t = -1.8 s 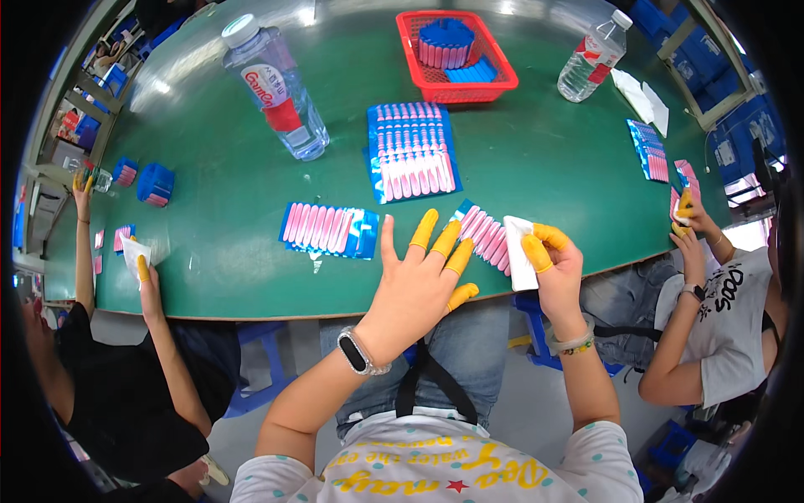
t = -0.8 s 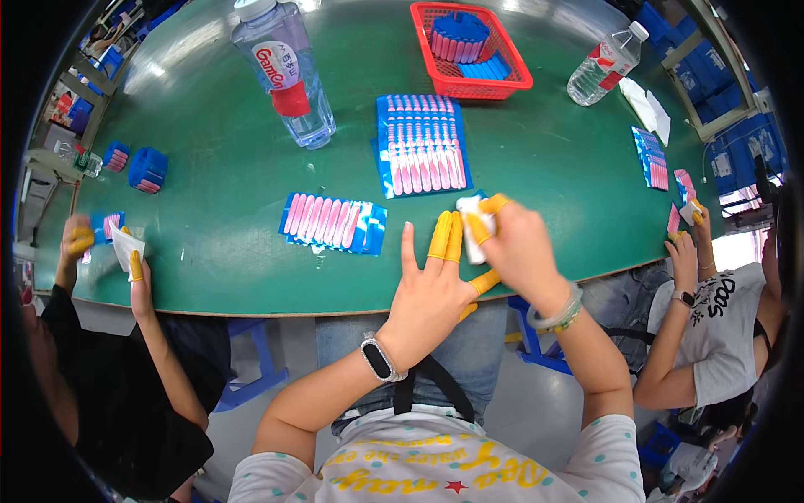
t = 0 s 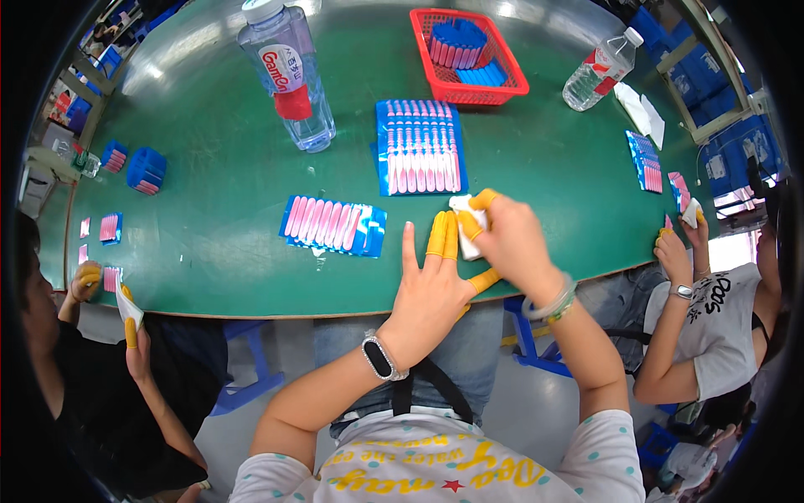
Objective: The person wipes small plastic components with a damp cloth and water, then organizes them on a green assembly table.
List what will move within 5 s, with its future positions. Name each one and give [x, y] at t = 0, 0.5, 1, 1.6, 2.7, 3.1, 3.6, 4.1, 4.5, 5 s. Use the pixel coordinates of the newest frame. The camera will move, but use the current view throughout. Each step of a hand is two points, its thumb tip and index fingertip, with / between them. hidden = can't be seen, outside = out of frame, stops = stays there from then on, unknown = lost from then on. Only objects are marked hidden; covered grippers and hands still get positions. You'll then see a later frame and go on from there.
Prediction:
white folded cloth: [466, 224] [467, 220] [499, 209] [490, 239] [532, 256] [543, 257] [548, 230] [536, 235] [524, 230] [492, 217]
blue sheet of pink pieces: [464, 230] [381, 186] [381, 186] [381, 186] [381, 186] [381, 186] [381, 186] [468, 238] [492, 253] [492, 253]
blue sheet of pink pieces: hidden hidden [490, 236] [478, 225] [493, 237] [387, 231] [320, 217] stops
left hand: [463, 294]/[498, 270] [460, 279]/[504, 267] [463, 280]/[503, 265] [455, 285]/[476, 247] [455, 283]/[491, 252] [414, 313]/[394, 253] [407, 271]/[387, 221] [495, 342]/[499, 284] [471, 331]/[494, 278] [458, 293]/[493, 276]
right hand: [474, 222]/[479, 208] [475, 212]/[485, 199] [496, 217]/[503, 203] [497, 245]/[505, 228] [528, 257]/[540, 247] [544, 249]/[548, 242] [554, 227]/[557, 218] [540, 230]/[543, 220] [528, 225]/[529, 212] [489, 226]/[497, 214]

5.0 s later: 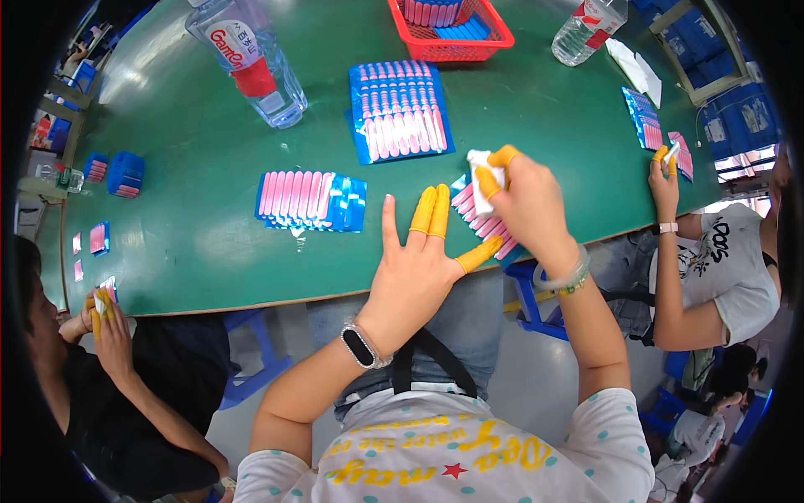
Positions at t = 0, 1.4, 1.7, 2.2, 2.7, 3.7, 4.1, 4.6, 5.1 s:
white folded cloth: [484, 180] [500, 185] [511, 187] [497, 202] [500, 236] [508, 222] [521, 200] [520, 203] [454, 212]
blue sheet of pink pieces: [486, 219] [488, 216] [491, 214] [478, 211] [488, 212] [301, 187] stops
blue sheet of pink pieces: [404, 135] [404, 135] [404, 135] [404, 135] [404, 135] [404, 135] [404, 135] [444, 197] [459, 207]
left hand: [453, 263]/[489, 243] [457, 262]/[496, 246] [456, 263]/[493, 239] [447, 264]/[464, 220] [452, 266]/[484, 234] [326, 246]/[299, 207] [372, 245]/[343, 199] [441, 255]/[427, 204] [451, 289]/[480, 253]
right hand: [481, 189]/[490, 177] [497, 199]/[505, 179] [503, 192]/[512, 178] [499, 225]/[510, 212] [502, 243]/[515, 227] [511, 215]/[518, 206] [525, 193]/[530, 184] [526, 197]/[530, 186] [459, 205]/[465, 188]

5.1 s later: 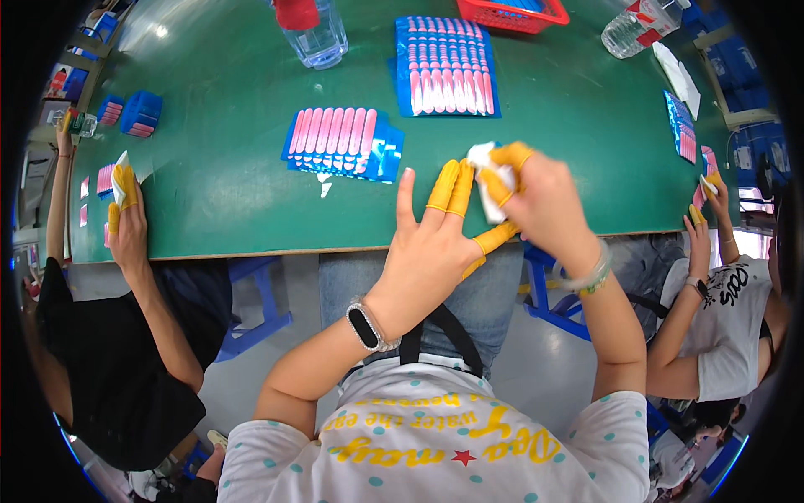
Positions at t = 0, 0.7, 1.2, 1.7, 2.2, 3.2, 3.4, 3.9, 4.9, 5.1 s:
white folded cloth: [489, 177] [524, 151] [496, 170] [532, 165] [519, 180] [589, 200] [594, 175] [599, 181] [588, 173] [596, 179]
blue sheet of pink pieces: [496, 172] [514, 190] [495, 191] [512, 193] [497, 182] [494, 186] [487, 198] [484, 206] [478, 195] [477, 197]
left hand: [475, 258]/[511, 224] [471, 239]/[510, 220] [468, 237]/[510, 219] [465, 248]/[481, 196] [461, 242]/[495, 203] [459, 257]/[489, 214] [444, 261]/[473, 230] [437, 251]/[471, 235] [442, 247]/[462, 215] [457, 258]/[449, 210]
right hand: [496, 171]/[503, 154] [512, 163]/[521, 144] [500, 183]/[508, 163] [525, 188]/[534, 162] [523, 198]/[535, 178] [595, 198]/[606, 188] [598, 173]/[606, 167] [606, 178]/[618, 174] [597, 171]/[609, 168] [604, 176]/[613, 170]

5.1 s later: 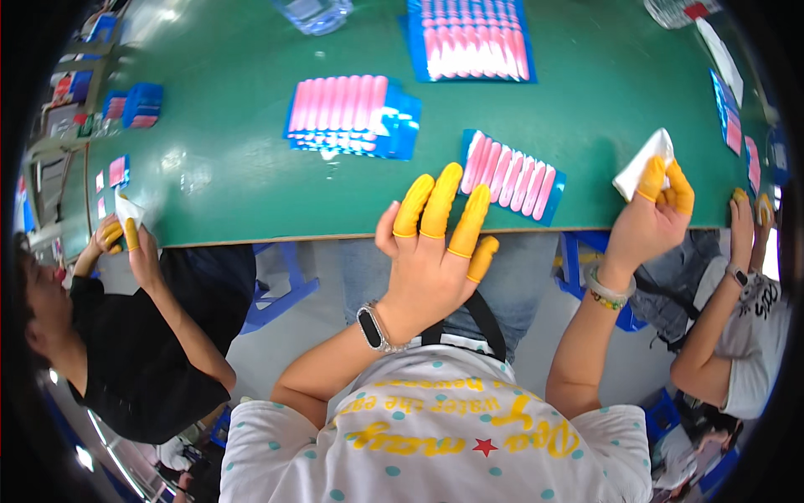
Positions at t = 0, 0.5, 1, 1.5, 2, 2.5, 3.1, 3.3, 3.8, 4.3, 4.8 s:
white folded cloth: [643, 163] [643, 163] [648, 172] [651, 178] [651, 176] [634, 166] [622, 165] [623, 165] [622, 161] stops
blue sheet of pink pieces: [509, 176] [339, 110] [341, 119] [347, 133] [345, 131] [333, 123] stops
stack of blue sheets with pink pieces: [472, 33] [472, 33] [472, 33] [472, 33] [472, 33] [472, 33] [487, 48] [529, 62] [578, 67] stops
blue sheet of pink pieces: hidden hidden hidden hidden hidden hidden hidden [443, 40] [493, 42] [472, 45] [516, 44]
left hand: [484, 242]/[476, 190] [360, 184]/[298, 126] [331, 169]/[320, 65] [339, 179]/[326, 87] [335, 178]/[321, 88] [432, 107]/[430, 16] [537, 61]/outside [580, 87]/[545, 5] [530, 59]/[505, 0] [452, 74]/[428, 22] [508, 88]/[540, 13]
right hand: [652, 162]/[662, 156] [654, 164]/[663, 158] [657, 173]/[664, 166] [662, 178]/[669, 172] [661, 178]/[669, 172] [645, 168]/[657, 162] [627, 164]/[640, 157] stops

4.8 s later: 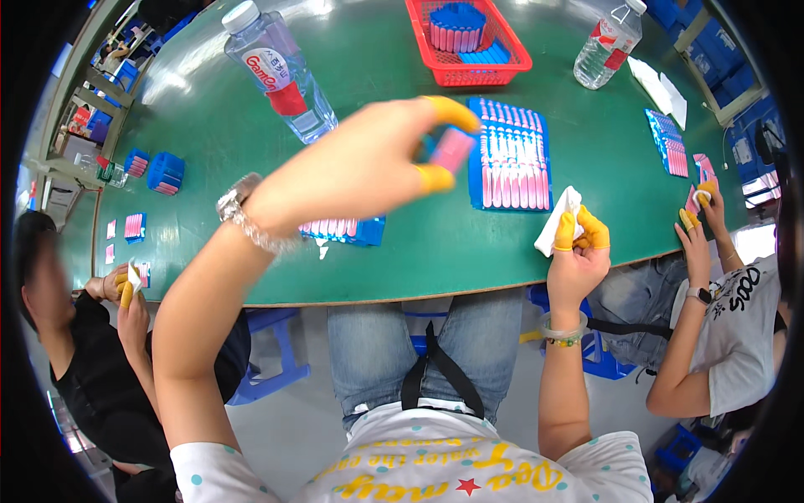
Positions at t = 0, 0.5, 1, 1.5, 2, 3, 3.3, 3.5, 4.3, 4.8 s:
white folded cloth: [558, 219] [560, 218] [520, 227] [436, 240] [448, 221] [452, 210] [459, 212] [453, 219] [476, 229] [483, 247]
blue sheet of pink pieces: [450, 148] [468, 220] [465, 247] [463, 252] [462, 256] [463, 259] [464, 260] [459, 259] [463, 251] [458, 248]
left hand: [439, 183]/[461, 123] [432, 205]/[459, 161] [443, 311]/[469, 275] [436, 293]/[471, 275] [437, 297]/[471, 280] [437, 298]/[469, 277] [436, 300]/[467, 278] [431, 299]/[469, 280] [436, 304]/[442, 262] [429, 299]/[455, 270]
right hand: [562, 219]/[574, 209] [565, 217]/[577, 208] [525, 222]/[532, 204] [440, 238]/[446, 221] [450, 228]/[455, 208] [459, 242]/[458, 222] [463, 238]/[467, 220] [460, 251]/[460, 230] [476, 264]/[478, 249] [487, 275]/[492, 257]

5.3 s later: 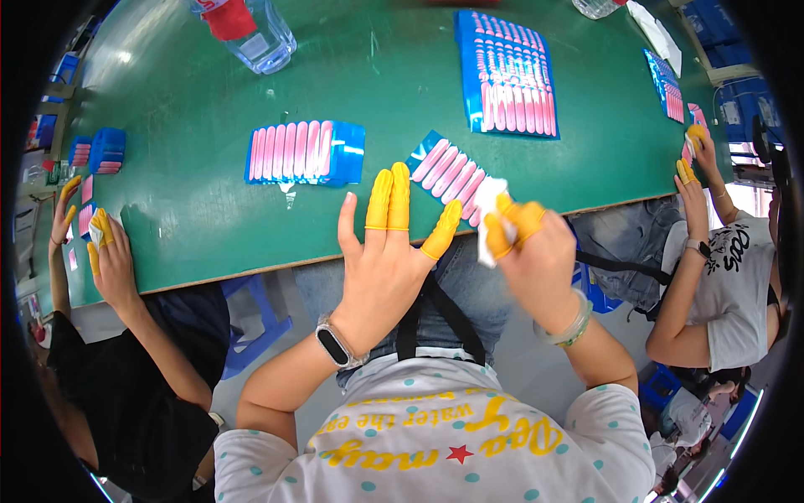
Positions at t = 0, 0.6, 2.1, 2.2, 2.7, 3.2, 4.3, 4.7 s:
white folded cloth: [491, 216] [513, 219] [435, 180] [455, 154] [453, 150] [560, 134] [580, 131] [576, 129]
right hand: [488, 231]/[498, 211] [511, 222]/[521, 202] [470, 190]/[455, 169] [471, 185]/[454, 158] [468, 172]/[456, 145] [565, 135]/[570, 113] [589, 133]/[596, 117] [587, 133]/[591, 116]

